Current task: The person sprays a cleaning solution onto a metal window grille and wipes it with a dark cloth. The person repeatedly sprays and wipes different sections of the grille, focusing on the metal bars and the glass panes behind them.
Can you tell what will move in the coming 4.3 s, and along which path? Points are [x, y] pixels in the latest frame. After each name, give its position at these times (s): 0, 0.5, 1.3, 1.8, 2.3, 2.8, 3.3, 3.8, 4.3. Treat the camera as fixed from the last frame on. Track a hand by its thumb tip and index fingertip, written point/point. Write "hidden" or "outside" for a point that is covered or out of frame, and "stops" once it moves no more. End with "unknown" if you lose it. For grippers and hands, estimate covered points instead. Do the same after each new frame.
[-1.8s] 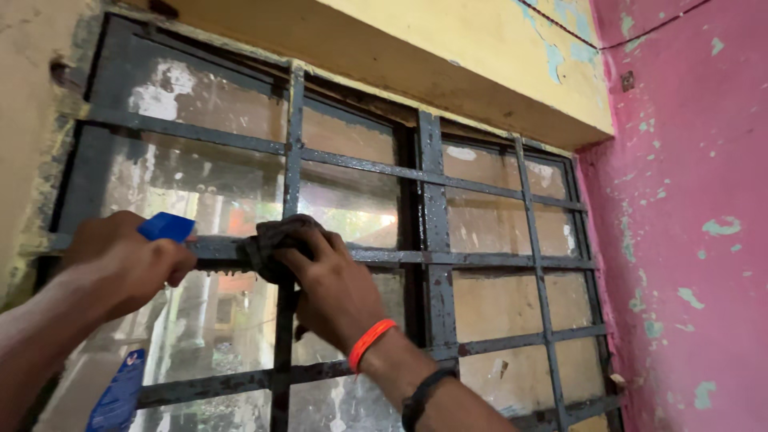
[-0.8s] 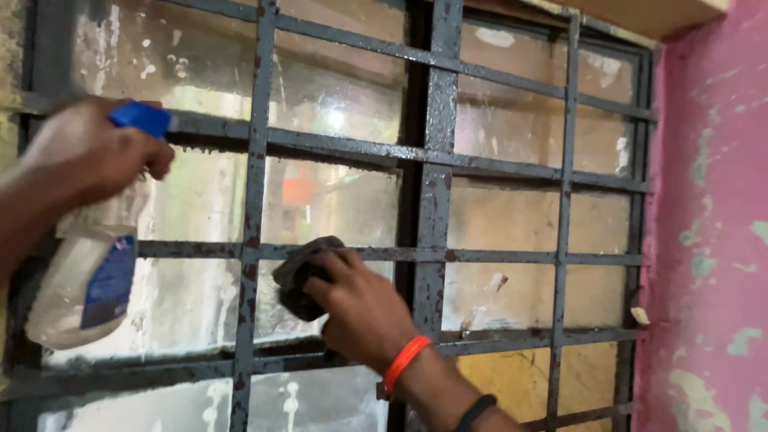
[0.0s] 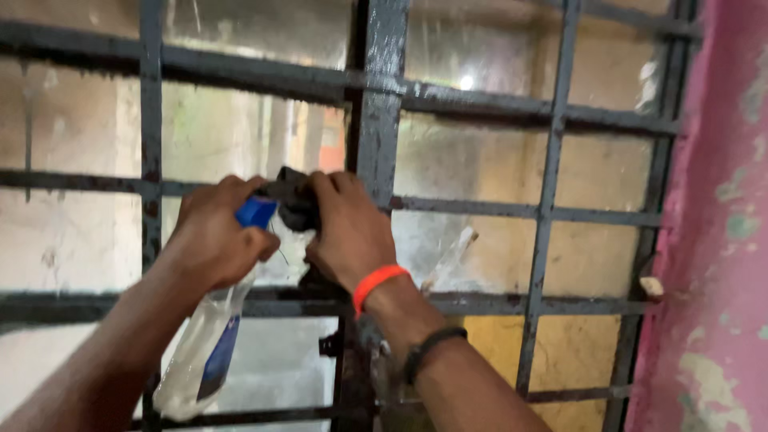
clear spray bottle with blue nozzle: [214, 322] [234, 305] [231, 325] [200, 392] outside outside outside outside outside
dark cloth: [300, 206] [303, 208] [313, 221] [312, 251] [260, 376] [265, 418] [260, 417] [229, 349] [234, 351]
left hand: [268, 241]/[259, 181] [273, 223]/[261, 202] [275, 251]/[268, 252] [234, 317]/[234, 249] [227, 421]/[226, 381] outside outside outside outside/[107, 429]
right hand: [319, 234]/[307, 187] [321, 229]/[316, 190] [327, 224]/[320, 206] [349, 284]/[321, 250] [283, 409]/[260, 373] [282, 428]/[279, 396] outside/[274, 396] [233, 372]/[230, 335] [231, 381]/[246, 340]

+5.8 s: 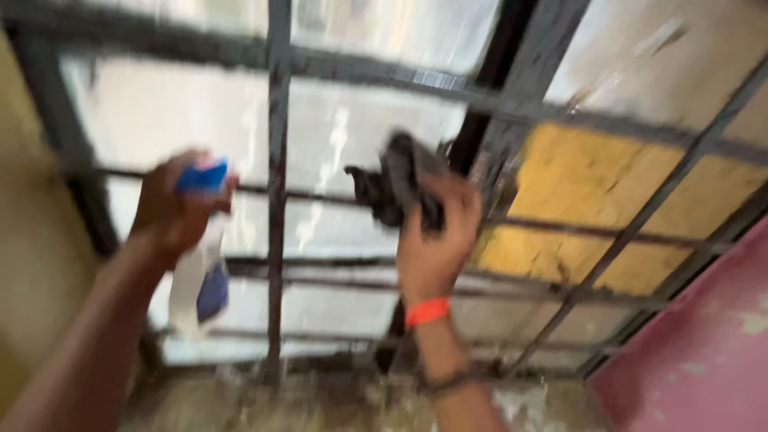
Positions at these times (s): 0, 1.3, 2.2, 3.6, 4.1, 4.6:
dark cloth: [398, 182] [336, 226] [311, 233] [352, 224] [359, 219] [330, 248]
left hand: [229, 184]/[228, 176] [227, 202]/[231, 190] [222, 212]/[227, 200] [229, 213]/[232, 198] [232, 214]/[234, 195] [226, 216]/[229, 195]
right hand: [418, 204]/[427, 182] [316, 262]/[337, 212] [332, 255]/[286, 215] [363, 226]/[395, 189] [338, 223]/[368, 194] [334, 275]/[331, 234]

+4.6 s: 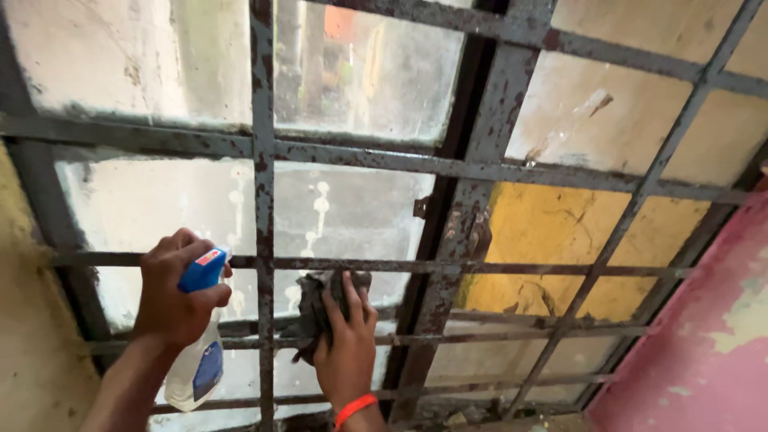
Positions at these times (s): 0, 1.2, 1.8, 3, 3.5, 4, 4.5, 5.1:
clear spray bottle with blue nozzle: [198, 342] [54, 320] [44, 338] [46, 373] [79, 358] [195, 345] [204, 354] [202, 344]
dark cloth: [324, 307] [157, 241] [136, 217] [121, 243] [230, 300] [256, 269] [328, 258] [364, 261]
left hand: [221, 291]/[222, 269] [69, 262]/[65, 224] [80, 306]/[92, 251] [94, 296]/[104, 255] [109, 301]/[122, 260] [211, 276]/[214, 253] [221, 292]/[228, 276] [216, 285]/[224, 260]
right hand: [331, 334]/[324, 294] [175, 274]/[154, 231] [165, 251]/[131, 216] [152, 271]/[117, 236] [248, 324]/[233, 293] [278, 292]/[268, 242] [352, 284]/[337, 248] [370, 288]/[359, 260]

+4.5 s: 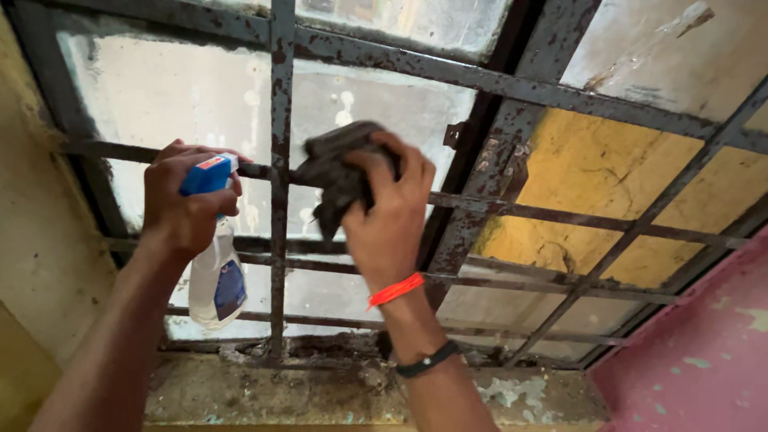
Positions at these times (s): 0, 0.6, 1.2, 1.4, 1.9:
clear spray bottle with blue nozzle: [214, 252] [213, 243] [203, 255] [198, 254] [244, 262]
dark cloth: [343, 170] [382, 179] [356, 202] [352, 198] [413, 243]
left hand: [232, 194]/[239, 179] [227, 186]/[236, 162] [228, 192]/[234, 172] [227, 189]/[232, 171] [260, 215]/[251, 200]
right hand: [366, 202]/[353, 160] [385, 209]/[376, 177] [367, 204]/[363, 161] [367, 207]/[359, 163] [435, 276]/[417, 237]

